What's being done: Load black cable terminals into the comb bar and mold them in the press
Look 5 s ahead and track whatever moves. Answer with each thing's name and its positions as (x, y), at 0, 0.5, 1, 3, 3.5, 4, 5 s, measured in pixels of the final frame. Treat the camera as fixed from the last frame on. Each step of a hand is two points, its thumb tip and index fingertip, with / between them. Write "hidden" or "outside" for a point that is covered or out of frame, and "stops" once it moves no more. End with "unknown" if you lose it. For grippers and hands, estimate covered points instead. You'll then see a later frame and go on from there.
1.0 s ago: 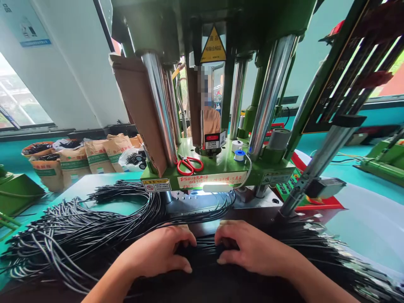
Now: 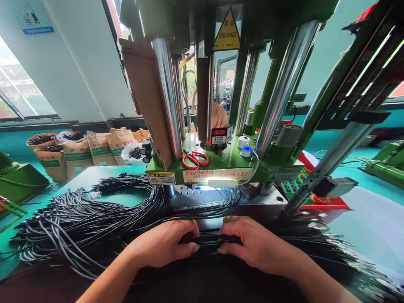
dark metal comb bar: hidden hidden hidden (204, 206) (273, 222) (316, 260) (266, 238)
small bunch of black cables with terminals: hidden hidden hidden hidden (251, 262) (262, 273) (258, 271)
large bundle of straight black cables: (209, 242) (207, 245) (214, 240) (230, 247) stops
left hand: (196, 249)/(196, 244) (189, 264)/(197, 241) (194, 244)/(192, 238) unknown
right hand: (218, 252)/(223, 249) (221, 248)/(219, 239) (248, 229)/(238, 229) (228, 205)/(228, 206) (312, 248)/(303, 242) (350, 289)/(307, 263) (286, 255)/(263, 240)

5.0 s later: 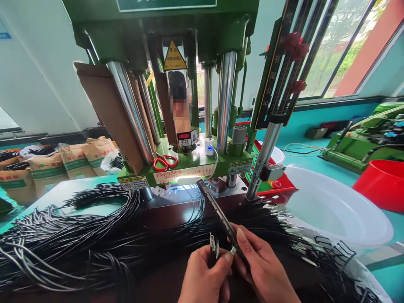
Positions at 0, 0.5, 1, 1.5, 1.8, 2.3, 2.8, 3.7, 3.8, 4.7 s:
dark metal comb bar: (224, 223) (221, 226) (217, 228) (222, 227) (219, 229) (213, 231) (223, 233) (218, 236) (223, 237) (224, 238)
left hand: (235, 249)/(229, 268) (234, 250)/(228, 269) (233, 253)/(229, 266) (226, 247)/(222, 259) (227, 247)/(223, 264) (228, 249)/(222, 265) (222, 250)/(217, 253) (222, 248)/(219, 255) (219, 249)/(217, 248) (217, 243)/(215, 252)
right hand: (236, 233)/(223, 226) (232, 236)/(220, 229) (233, 238)/(220, 232) (235, 236)/(224, 233) (233, 238)/(221, 234) (230, 245)/(218, 236) (238, 244)/(227, 232) (236, 249)/(225, 237) (239, 249)/(228, 237) (240, 246)/(229, 238)

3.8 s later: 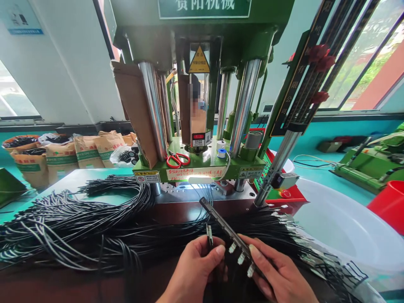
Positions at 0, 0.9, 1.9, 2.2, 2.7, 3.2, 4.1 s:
dark metal comb bar: (232, 237) (231, 237) (237, 240) (235, 243) (232, 245) (231, 246) (234, 244)
small bunch of black cables with terminals: (222, 248) (224, 249) (230, 253) (227, 253) (227, 254) (227, 255) (228, 252)
left hand: (228, 246)/(224, 247) (226, 241)/(222, 250) (223, 253)/(221, 252) (221, 244)/(216, 248) (224, 242)/(218, 249) (225, 241)/(218, 249) (209, 239)/(211, 259)
right hand: (248, 248)/(236, 237) (248, 247)/(236, 239) (255, 253)/(242, 243) (254, 254)/(242, 245) (252, 259)/(239, 247) (252, 257)/(240, 247) (255, 255)/(243, 245)

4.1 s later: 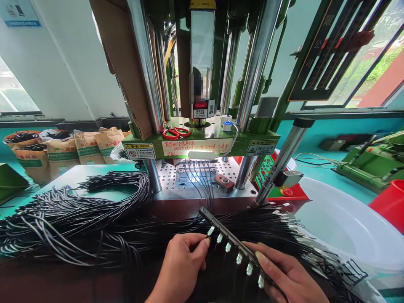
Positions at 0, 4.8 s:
dark metal comb bar: (235, 242) (239, 207)
small bunch of black cables with terminals: (229, 251) (235, 214)
right hand: (257, 255)/(244, 244) (207, 155)/(207, 154)

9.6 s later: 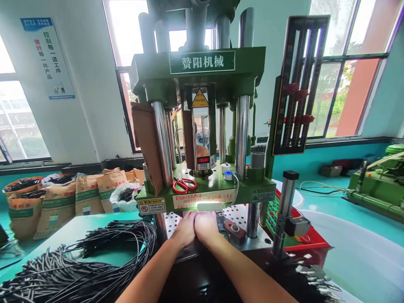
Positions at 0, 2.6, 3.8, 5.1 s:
small bunch of black cables with terminals: (198, 246) (215, 245) (212, 250) (217, 252)
left hand: (196, 224)/(200, 213) (204, 228)/(204, 216) (203, 225)/(204, 214) (219, 217)/(215, 216)
right hand: (195, 220)/(198, 219) (212, 220)/(214, 220) (210, 222)/(208, 214) unknown

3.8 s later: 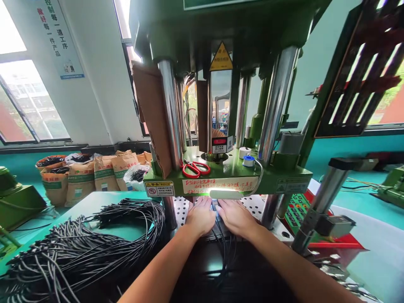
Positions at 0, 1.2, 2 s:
left hand: (211, 210)/(213, 200) (229, 204)/(225, 202) (213, 210)/(213, 199)

